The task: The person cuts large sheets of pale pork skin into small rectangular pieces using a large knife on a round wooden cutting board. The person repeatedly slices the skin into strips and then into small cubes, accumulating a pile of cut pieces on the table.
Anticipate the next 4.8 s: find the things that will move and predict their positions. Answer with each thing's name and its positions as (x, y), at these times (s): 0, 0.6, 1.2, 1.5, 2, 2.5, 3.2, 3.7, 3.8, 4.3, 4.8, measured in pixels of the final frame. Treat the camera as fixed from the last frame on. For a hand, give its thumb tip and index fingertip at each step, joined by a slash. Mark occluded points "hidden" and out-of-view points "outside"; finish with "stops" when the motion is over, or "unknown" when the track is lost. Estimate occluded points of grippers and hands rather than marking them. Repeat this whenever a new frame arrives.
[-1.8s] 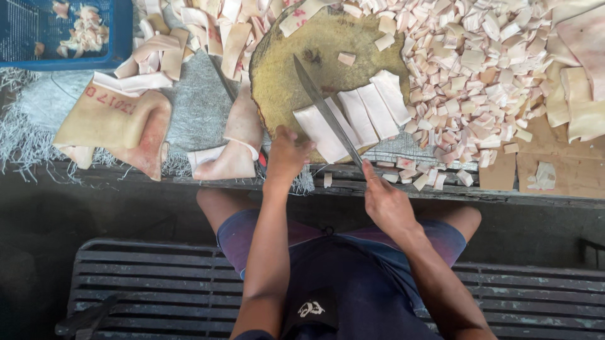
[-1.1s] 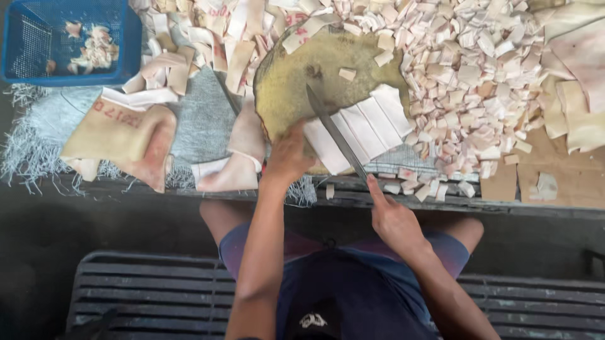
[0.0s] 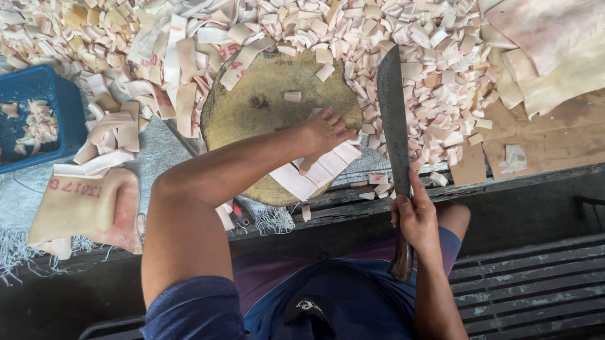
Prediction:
large machete-style knife: (398, 156) (374, 158) (369, 176) (359, 170) (406, 144) (393, 154) (383, 151) (398, 159) (393, 150) (400, 159) (362, 160)
pale pork skin strip: (292, 181) (292, 181) (302, 179) (309, 169) (309, 174) (308, 176) (309, 177) (310, 180) (310, 179) (315, 175) (313, 175)
pale pork skin strip: (314, 173) (308, 159) (247, 139) stops
pale pork skin strip: (331, 162) (312, 147) (233, 157) stops
pale pork skin strip: (346, 152) (320, 144) hidden hidden hidden hidden hidden hidden hidden hidden hidden
pale pork skin strip with a wide end: hidden (315, 131) (213, 149) stops
left hand: (300, 172)/(352, 131) (292, 147)/(315, 134) (292, 186)/(292, 158) (308, 189)/(296, 167) (303, 190)/(300, 167) (305, 188)/(299, 166) (313, 189)/(301, 165) (307, 193)/(298, 175) (307, 191)/(296, 174) (315, 183)/(301, 170) (317, 183)/(303, 174)
right hand: (401, 198)/(410, 169) (383, 200)/(390, 170) (380, 219)/(384, 185) (376, 220)/(381, 189) (398, 211)/(422, 197) (398, 217)/(413, 194) (384, 224)/(405, 209) (399, 227)/(419, 205) (389, 231)/(410, 216) (402, 226)/(421, 206) (387, 230)/(391, 208)

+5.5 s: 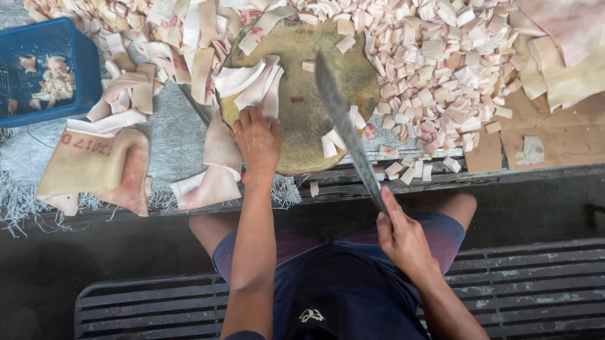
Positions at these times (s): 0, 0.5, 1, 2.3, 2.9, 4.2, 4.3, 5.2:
large machete-style knife: (359, 159) (404, 142) (393, 150) (351, 156) (352, 152) (364, 146) (360, 158) (388, 147)
pale pork skin strip: (271, 96) (272, 93) (331, 139) (326, 147) (321, 147) (327, 148) (327, 148) hidden
pale pork skin strip: (258, 86) (258, 86) (258, 86) (258, 86) (258, 86) (267, 88) (271, 85) (333, 128)
left hand: (274, 120)/(260, 102) (272, 117)/(261, 104) (316, 142)/(315, 131) (311, 160)/(307, 142) (316, 160)/(312, 143) (282, 127)/(265, 102) (274, 116)/(254, 88) (309, 136)/(309, 127)
right hand: (381, 218)/(388, 186) (411, 189)/(422, 162) (402, 199)/(410, 171) (372, 207)/(372, 176) (373, 205)/(372, 173) (383, 212)/(391, 182) (383, 219)/(389, 188) (399, 199)/(406, 170)

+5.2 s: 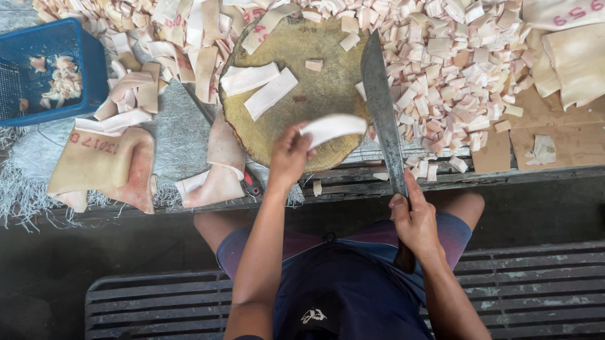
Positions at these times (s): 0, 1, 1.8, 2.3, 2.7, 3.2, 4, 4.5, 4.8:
large machete-style knife: (390, 146) (403, 126) (353, 154) (393, 135) (363, 149) (376, 148) (380, 139) (353, 149) (419, 130)
pale pork skin strip: (332, 127) (323, 144) (328, 144) (325, 147) (324, 150) hidden hidden hidden hidden
pale pork skin strip: (271, 93) (271, 93) (271, 93) (271, 93) (271, 93) (280, 88) (333, 141) (332, 145) (325, 148)
left hand: (309, 135)/(310, 126) (313, 159)/(309, 139) (319, 159)/(313, 139) (324, 165)/(310, 140) (293, 150)/(286, 130) (277, 113)/(259, 87) (323, 153)/(319, 133) (325, 157)/(319, 139) (311, 173)/(303, 145)
right hand: (401, 199)/(408, 169) (411, 203)/(426, 176) (375, 212)/(374, 181) (395, 210)/(416, 197) (383, 211)/(392, 181) (394, 198)/(397, 169) (396, 197)/(402, 167) (380, 209)/(377, 174) (416, 204)/(434, 184)

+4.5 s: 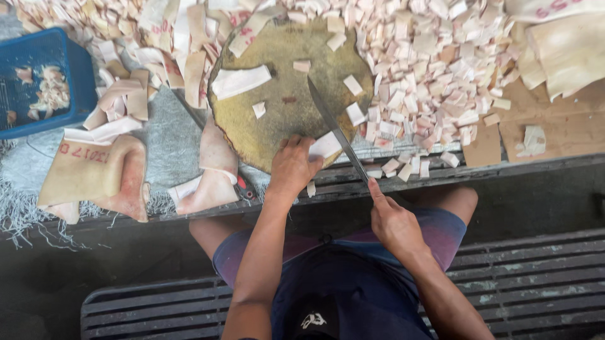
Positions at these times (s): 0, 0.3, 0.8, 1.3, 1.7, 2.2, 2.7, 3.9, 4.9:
large machete-style knife: (348, 149) (411, 129) (387, 128) (367, 136) (342, 159) (336, 156) (341, 172) (395, 152) (364, 136)
pale pork skin strip with a wide end: (240, 80) (240, 80) (240, 80) (240, 80) (240, 80) (240, 80) (252, 78) (301, 83) (323, 142)
left hand: (320, 159)/(313, 140) (307, 175)/(298, 146) (309, 168)/(304, 151) (313, 167)/(307, 150) (318, 162)/(311, 147) (319, 166)/(300, 143) (244, 100)/(233, 73) (275, 82)/(276, 83) (303, 153)/(302, 145)
right hand: (376, 208)/(372, 174) (411, 202)/(428, 182) (402, 208)/(412, 181) (390, 206)/(397, 180) (371, 213)/(367, 182) (368, 216)/(365, 184) (377, 220)/(377, 188) (404, 190)/(410, 165) (388, 199)/(389, 167)

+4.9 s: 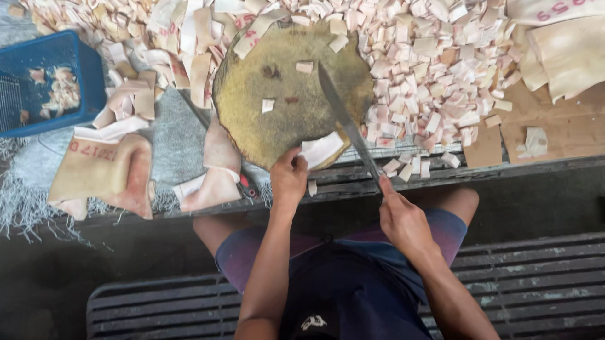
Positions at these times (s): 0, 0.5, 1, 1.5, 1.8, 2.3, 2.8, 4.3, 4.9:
large machete-style knife: (359, 144) (350, 160) (340, 157) (339, 165) (362, 136) (340, 165) (335, 181) (401, 153) (360, 164)
long pork skin sheet: (218, 169) (218, 169) (218, 169) (218, 169) (218, 169) (218, 169) (218, 169) (277, 130) (268, 127)
left hand: (300, 161)/(299, 153) (301, 161)/(300, 153) (305, 162)/(304, 155) (308, 160)/(307, 154) (309, 160)/(303, 158) (309, 169)/(302, 161) (268, 172)/(254, 159) (328, 150)/(313, 129) (265, 171)/(258, 148)
right hand: (384, 205)/(384, 174) (374, 212)/(371, 181) (372, 213)/(365, 182) (368, 218)/(362, 188) (392, 212)/(395, 184) (369, 219)/(369, 187) (375, 224)/(373, 195) (403, 196)/(412, 169) (376, 208)/(380, 178)

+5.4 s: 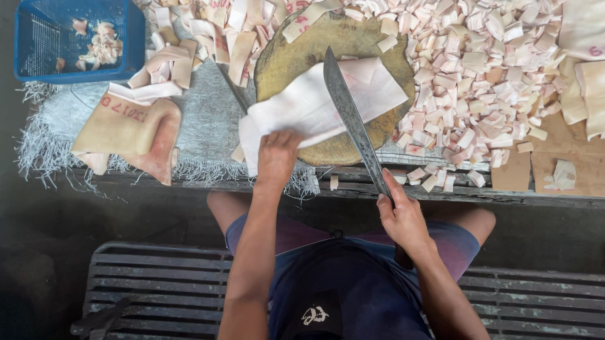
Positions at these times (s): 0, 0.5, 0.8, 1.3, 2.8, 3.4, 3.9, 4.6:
large machete-style knife: (365, 148) (348, 146) (509, 145) (348, 148) (328, 145) (338, 127) (335, 146) (406, 172)
long pork skin sheet: (319, 106) (317, 108) (316, 109) (302, 118) (272, 132) (279, 148) (275, 152) (244, 129)
left hand: (296, 144)/(301, 136) (304, 160)/(300, 150) (306, 162)/(301, 151) (290, 165)/(289, 154) (272, 150)/(267, 149) (295, 171)/(288, 171) (266, 168)/(260, 166) (367, 160)/(363, 124)
right hand: (383, 199)/(387, 169) (376, 201)/(377, 167) (401, 191)/(421, 166) (376, 204)/(375, 175) (359, 206)/(356, 174) (362, 179)/(362, 147) (366, 203)/(361, 173) (420, 226)/(429, 198)

